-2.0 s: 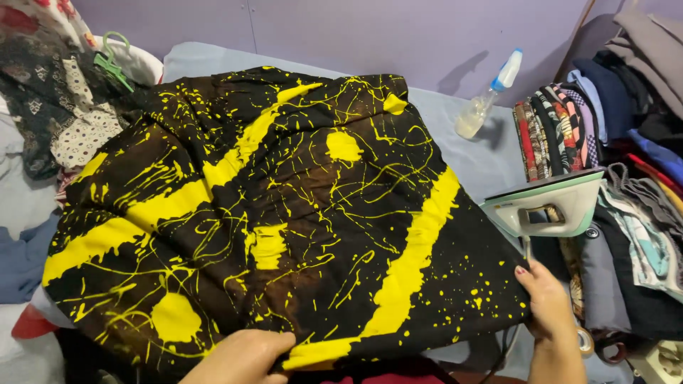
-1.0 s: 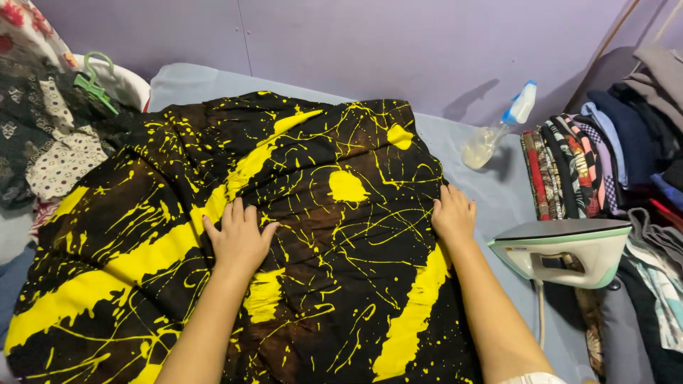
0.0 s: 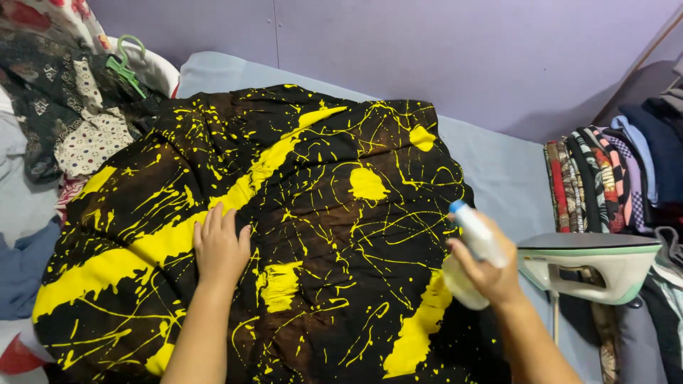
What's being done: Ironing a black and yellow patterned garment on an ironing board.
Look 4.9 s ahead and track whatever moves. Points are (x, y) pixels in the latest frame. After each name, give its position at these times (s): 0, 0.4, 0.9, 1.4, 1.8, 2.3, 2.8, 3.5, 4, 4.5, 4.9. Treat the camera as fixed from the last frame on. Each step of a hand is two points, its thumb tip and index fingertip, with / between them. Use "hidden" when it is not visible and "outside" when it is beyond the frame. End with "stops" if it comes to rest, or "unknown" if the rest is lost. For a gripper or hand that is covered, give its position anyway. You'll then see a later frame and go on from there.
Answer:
clear spray bottle with blue and white nozzle: (473, 258) (444, 333) (508, 308) (479, 231) (521, 146) (522, 139) stops
white and mint green iron: (589, 268) (589, 268) (589, 268) (589, 268) (589, 268) (589, 268) (581, 247) (365, 227) (406, 223) (469, 222) (467, 226)
left hand: (249, 226)/(235, 210) (238, 223)/(220, 213) (234, 216)/(222, 225) (218, 211)/(210, 226) (224, 215)/(213, 227) (232, 218)/(214, 226) (223, 214)/(213, 221) (210, 212)/(201, 220) stops
right hand: (450, 241)/(461, 213) (411, 308)/(422, 282) (485, 268)/(498, 261) (459, 206)/(466, 195) (531, 120)/(562, 113) (503, 262)/(535, 250) (587, 265)/(615, 263) (371, 220)/(377, 201) (410, 203)/(422, 198) (482, 199)/(496, 204) (479, 209)/(490, 205)

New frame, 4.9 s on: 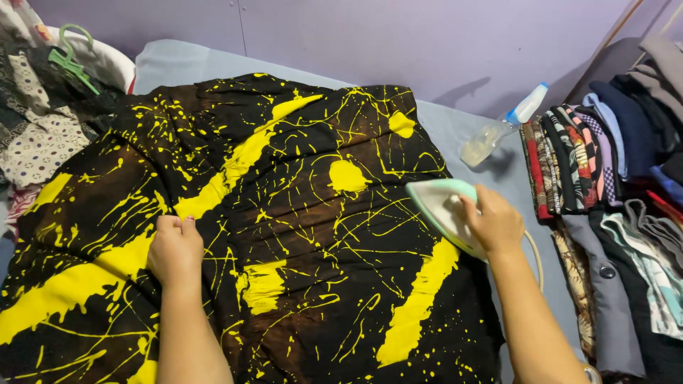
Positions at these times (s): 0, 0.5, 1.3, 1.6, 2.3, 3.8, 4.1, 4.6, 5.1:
black and yellow patterned garment: (260, 236) (260, 237) (263, 236) (262, 236) (280, 222) (262, 228) (256, 241) (254, 244) (259, 242)
white and mint green iron: (451, 215) (457, 178) (470, 204) (470, 204) (486, 212) (466, 189) (439, 207) (329, 215) (398, 204)
left hand: (190, 218)/(181, 227) (191, 219)/(182, 229) (191, 219)/(181, 228) (190, 217)/(180, 228) (369, 160)/(361, 155) (269, 199)/(243, 174) (231, 228)/(203, 227) (216, 219)/(209, 229) (215, 217)/(207, 227)
right hand: (462, 197)/(473, 193) (466, 153)/(482, 155) (481, 182)/(498, 189) (480, 182)/(498, 188) (489, 197)/(507, 203) (465, 173)/(483, 178) (442, 193)/(455, 184) (329, 210)/(345, 193) (397, 191)/(416, 186)

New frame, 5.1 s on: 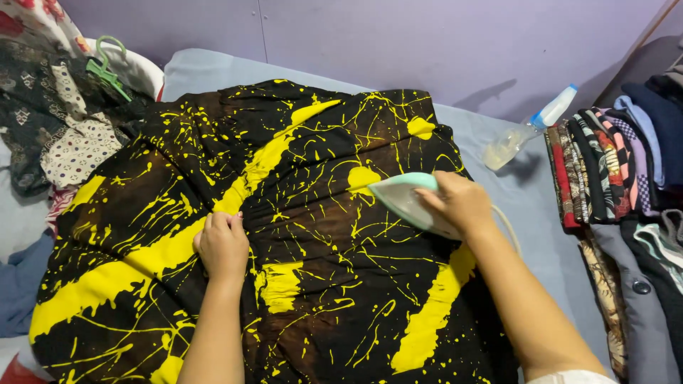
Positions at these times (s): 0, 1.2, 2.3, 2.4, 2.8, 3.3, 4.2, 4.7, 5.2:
white and mint green iron: (418, 204) (406, 176) (405, 221) (432, 230) (395, 253) (364, 244) (311, 213) (474, 213) (381, 298)
left hand: (238, 214)/(231, 223) (242, 212)/(236, 222) (263, 234)/(242, 242) (271, 251)/(248, 251) (248, 249)/(241, 257) (244, 250)/(237, 256) (247, 255)/(239, 258) (247, 254)/(240, 258) (246, 249)/(237, 253)
right hand: (416, 192)/(436, 186) (418, 158)/(439, 157) (419, 201)/(442, 197) (450, 206)/(472, 202) (403, 232)/(414, 214) (356, 223)/(380, 217) (301, 198)/(323, 191) (471, 176)/(495, 178) (372, 280)/(392, 270)

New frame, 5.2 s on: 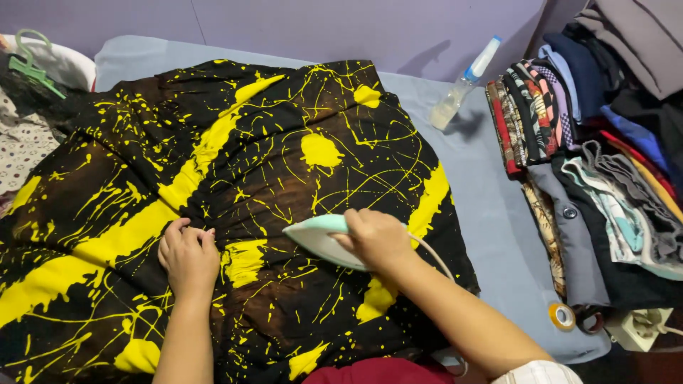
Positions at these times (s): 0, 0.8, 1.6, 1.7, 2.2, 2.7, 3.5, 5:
black and yellow patterned garment: (243, 218) (240, 219) (246, 226) (245, 227) (240, 237) (261, 107) (233, 195) (259, 239)
white and mint green iron: (334, 241) (527, 172) (536, 214) stops
left hand: (210, 230)/(202, 236) (162, 266)/(148, 270) (93, 362)/(98, 383) (98, 379)/(106, 370) outside outside (158, 325)/(163, 325) outside/(87, 372)
right hand: (335, 237)/(352, 225) (542, 169)/(547, 174) (457, 306)/(475, 291) (451, 317)/(457, 309) (499, 253)/(486, 250) (619, 12)/(568, 3) (430, 234)/(434, 225) (516, 282)/(510, 288)

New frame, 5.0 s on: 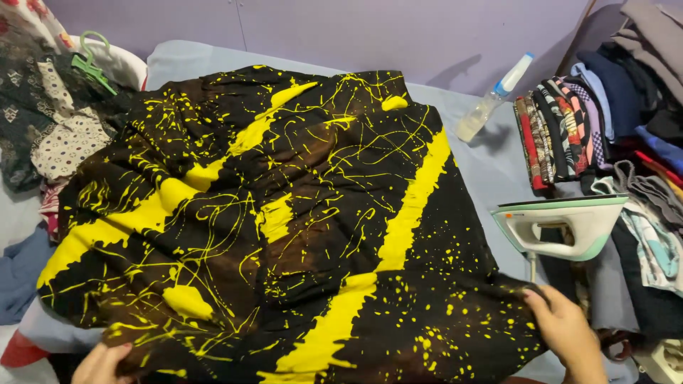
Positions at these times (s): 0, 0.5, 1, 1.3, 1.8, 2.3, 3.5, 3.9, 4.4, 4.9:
black and yellow patterned garment: (283, 229) (271, 212) (271, 205) (273, 209) (276, 209) (277, 207) (271, 207) stops
clear spray bottle with blue and white nozzle: (491, 101) (491, 101) (492, 96) (477, 155) (448, 281) (470, 278) (510, 108) stops
white and mint green iron: (561, 227) (561, 227) (561, 227) (561, 227) (561, 227) (561, 227) (561, 227) (561, 227) (505, 203) (418, 172)
left hand: (125, 355)/(116, 341) (230, 211)/(203, 193) (224, 171)/(218, 172) (221, 171)/(211, 170) (260, 204)/(252, 209) (265, 204)/(255, 210) (264, 209)/(255, 214) (265, 208)/(257, 214) (252, 205)/(246, 210) (242, 171)/(210, 161)
right hand: (537, 290)/(530, 296) (486, 130)/(508, 121) (493, 80)/(526, 61) (476, 148)/(483, 113) (416, 270)/(421, 250) (438, 265)/(445, 253) (509, 238)/(507, 232) (550, 258)/(589, 259) (529, 194)/(541, 177) (428, 157)/(440, 145)

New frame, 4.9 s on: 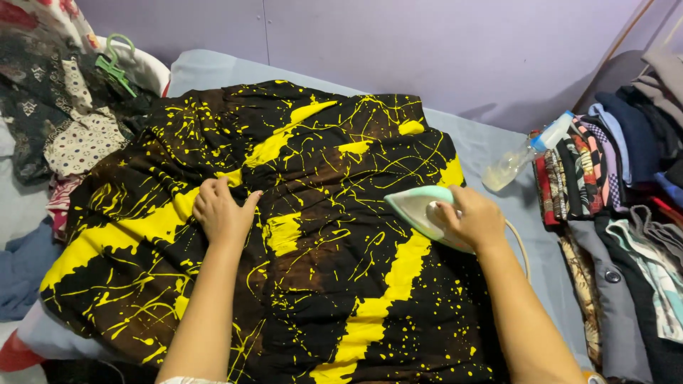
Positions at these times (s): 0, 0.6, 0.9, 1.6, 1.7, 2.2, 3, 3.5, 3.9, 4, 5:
white and mint green iron: (433, 218) (366, 199) (365, 203) (330, 213) (343, 214) (429, 202) (411, 201) (361, 222) (371, 213) (433, 227) (407, 261)
left hand: (257, 194)/(227, 182) (246, 175)/(231, 180) (272, 219)/(255, 224) (253, 213)/(246, 222) (254, 213)/(247, 222) (259, 212)/(251, 223) (255, 211)/(248, 223) (248, 206)/(241, 216) (251, 210)/(243, 223) (272, 226)/(254, 238) (259, 250)/(252, 255)
right hand: (443, 199)/(455, 188) (364, 191)/(374, 177) (367, 198)/(379, 186) (327, 205)/(341, 194) (343, 207)/(358, 197) (434, 189)/(449, 181) (415, 191)/(430, 179) (364, 214)/(373, 196) (375, 206)/(392, 196) (437, 212)/(453, 208) (411, 246)/(431, 243)

